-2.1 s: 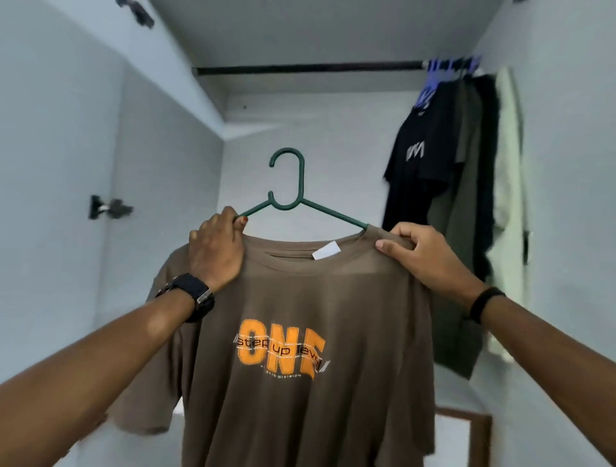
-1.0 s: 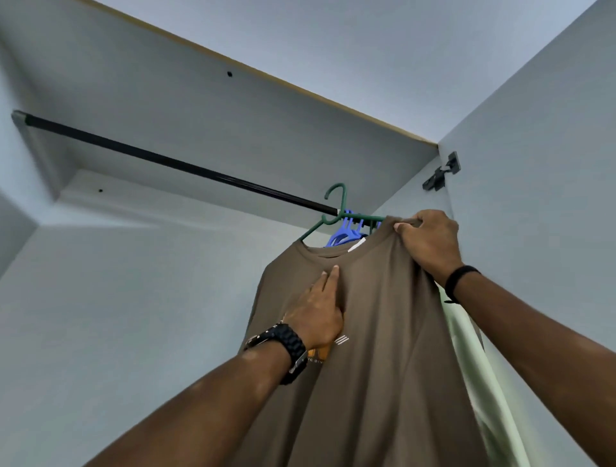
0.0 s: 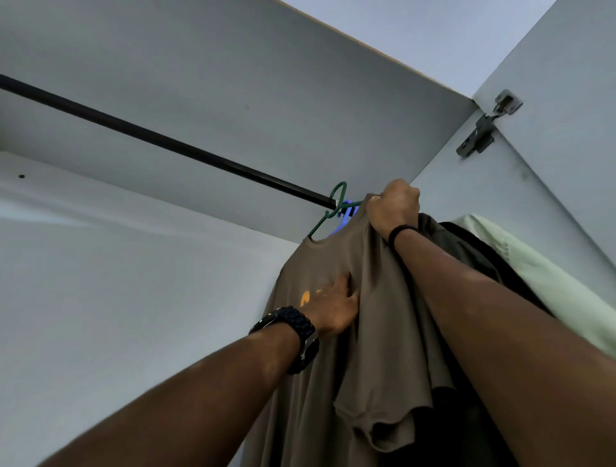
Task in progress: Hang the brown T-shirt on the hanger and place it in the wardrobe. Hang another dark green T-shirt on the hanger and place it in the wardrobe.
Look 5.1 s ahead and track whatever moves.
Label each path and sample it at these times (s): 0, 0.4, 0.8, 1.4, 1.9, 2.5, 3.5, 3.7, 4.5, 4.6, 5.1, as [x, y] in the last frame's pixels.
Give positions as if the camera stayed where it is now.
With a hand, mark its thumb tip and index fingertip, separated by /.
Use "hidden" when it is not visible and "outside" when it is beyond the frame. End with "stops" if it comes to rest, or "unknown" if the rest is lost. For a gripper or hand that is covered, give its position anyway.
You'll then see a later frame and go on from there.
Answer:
brown T-shirt with orange print: [337, 342] [329, 361] [333, 385] outside outside hidden hidden hidden hidden hidden hidden
green plastic hanger: [340, 207] [338, 224] [342, 216] [342, 216] hidden hidden hidden hidden hidden hidden hidden
left hand: [360, 284]/[353, 279] [346, 285]/[331, 274] [356, 301]/[345, 282] outside unknown
right hand: [378, 197]/[384, 201] [363, 207]/[371, 203] [376, 278]/[390, 268] outside unknown

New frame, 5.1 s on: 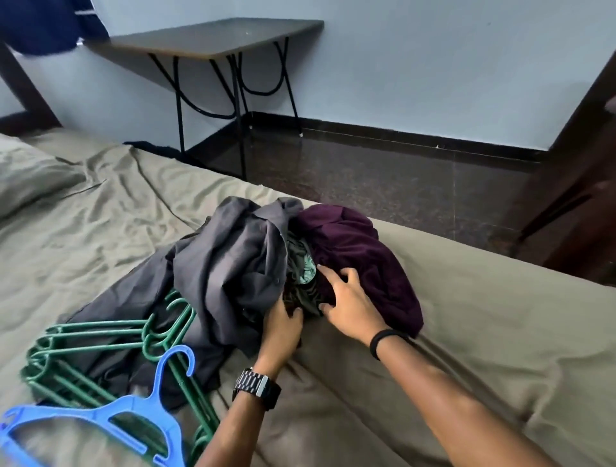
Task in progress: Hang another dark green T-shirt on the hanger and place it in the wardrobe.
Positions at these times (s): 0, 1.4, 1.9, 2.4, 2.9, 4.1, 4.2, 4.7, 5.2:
dark green FINISH STRONG T-shirt: [300, 284] [298, 304] [389, 351] [494, 387] [534, 417] [575, 451] [562, 455] [579, 466] outside
left hand: [297, 308]/[286, 278] [273, 352]/[267, 357] [348, 314]/[358, 317] [577, 443]/outside [453, 368]/[462, 364] [510, 410]/[499, 439] [496, 432]/[485, 434] [601, 430]/[593, 415] outside
right hand: [323, 302]/[319, 267] [304, 340]/[296, 328] [448, 364]/[429, 352] [532, 352]/[522, 356] outside outside outside outside outside

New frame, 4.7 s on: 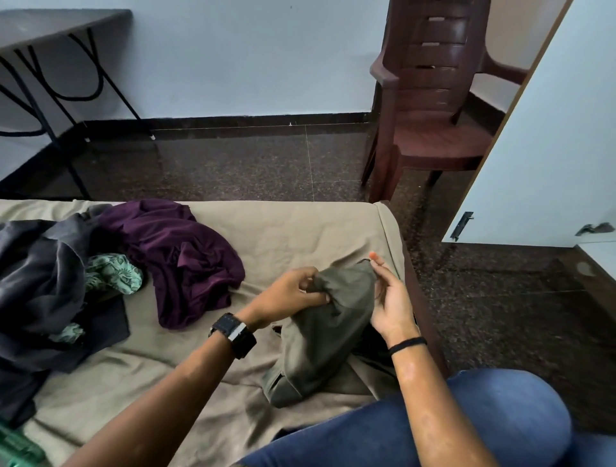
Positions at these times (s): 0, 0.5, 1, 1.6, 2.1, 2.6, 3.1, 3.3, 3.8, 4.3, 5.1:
dark green FINISH STRONG T-shirt: [325, 327] [332, 302] [337, 294] [379, 202] [439, 79] hidden hidden hidden hidden [250, 315] [273, 327]
left hand: [327, 297]/[327, 290] [323, 240]/[341, 221] [375, 206]/[400, 179] outside/[353, 5] outside unknown
right hand: [370, 263]/[367, 251] [366, 266]/[365, 253] [339, 245]/[382, 214] [456, 122]/[463, 153] outside unknown

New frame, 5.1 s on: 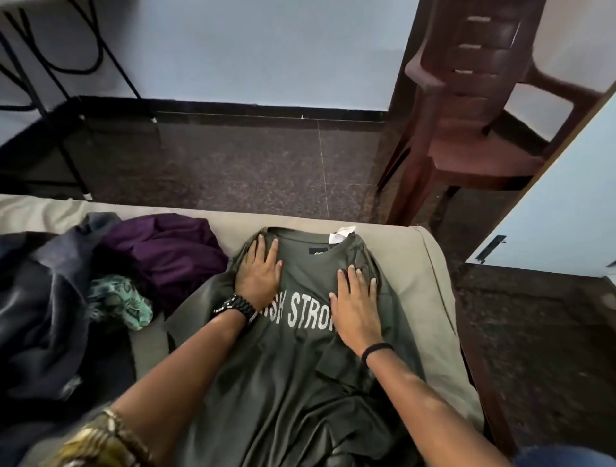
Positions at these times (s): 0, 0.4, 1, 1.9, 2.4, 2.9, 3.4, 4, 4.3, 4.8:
dark green FINISH STRONG T-shirt: [298, 351] [298, 351] [298, 351] [298, 351] [298, 351] [298, 351] [298, 351] [296, 365] stops
blue plastic hanger: hidden outside outside outside outside [187, 274] [313, 270] [374, 273] [377, 272] [366, 279]
left hand: [279, 258]/[271, 234] [261, 334]/[262, 304] outside outside outside [144, 378]/[131, 382] [290, 302]/[285, 295] [269, 269]/[266, 260] [257, 243]/[261, 254] [267, 243]/[266, 240]
right hand: [333, 291]/[342, 268] [331, 344]/[331, 320] outside outside outside [227, 418]/[204, 388] [361, 313]/[367, 333] [420, 302]/[421, 303] [426, 307]/[429, 308] [418, 312]/[421, 308]

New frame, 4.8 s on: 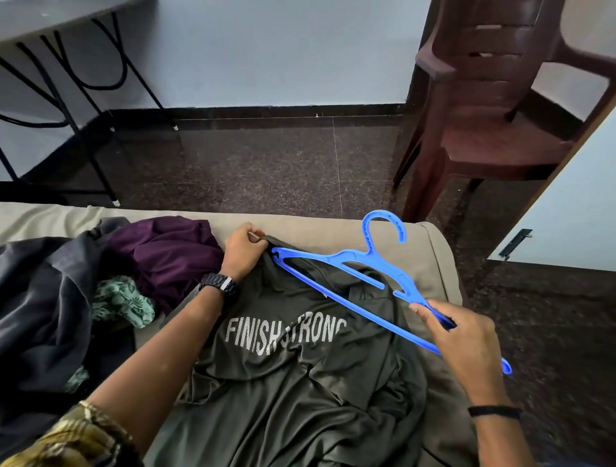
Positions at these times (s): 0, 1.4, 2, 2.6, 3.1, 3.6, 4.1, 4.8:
dark green FINISH STRONG T-shirt: [294, 366] [287, 360] [293, 358] [290, 357] [300, 346] [298, 344] [302, 352] [301, 352]
blue plastic hanger: [366, 277] [311, 228] [299, 219] [298, 224] [304, 215] [292, 225] [302, 239] [289, 255]
left hand: [265, 243]/[263, 240] [275, 229]/[276, 232] [260, 223]/[270, 214] [256, 230]/[269, 220] [251, 224]/[278, 200] [243, 237]/[274, 213] [290, 227]/[274, 245] [298, 255]/[290, 273]
right hand: [414, 312]/[418, 308] [326, 281]/[314, 271] [371, 267]/[375, 276] [372, 274]/[368, 274] [397, 260]/[392, 264] [411, 258]/[408, 233] [419, 264]/[405, 249] [413, 264]/[402, 254]

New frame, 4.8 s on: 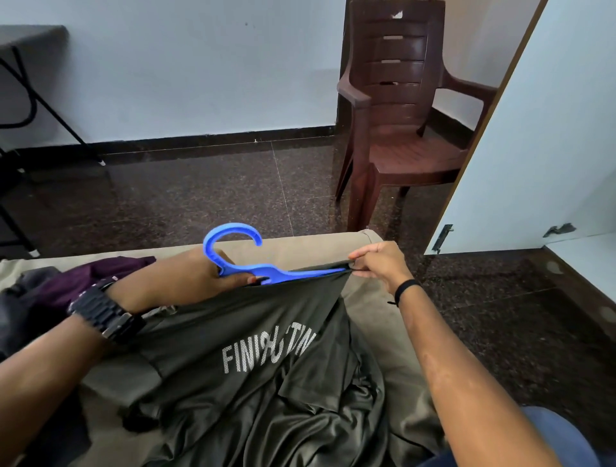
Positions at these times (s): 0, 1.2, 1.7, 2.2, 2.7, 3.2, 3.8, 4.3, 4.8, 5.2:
dark green FINISH STRONG T-shirt: [269, 371] [291, 274] [328, 178] [437, 104] [442, 57] outside outside outside outside hidden
blue plastic hanger: [245, 277] [280, 128] outside outside outside hidden hidden hidden hidden hidden
left hand: [254, 275]/[248, 294] [304, 115]/[233, 98] outside outside outside unknown
right hand: [359, 268]/[349, 260] [398, 144]/[389, 149] outside outside outside unknown

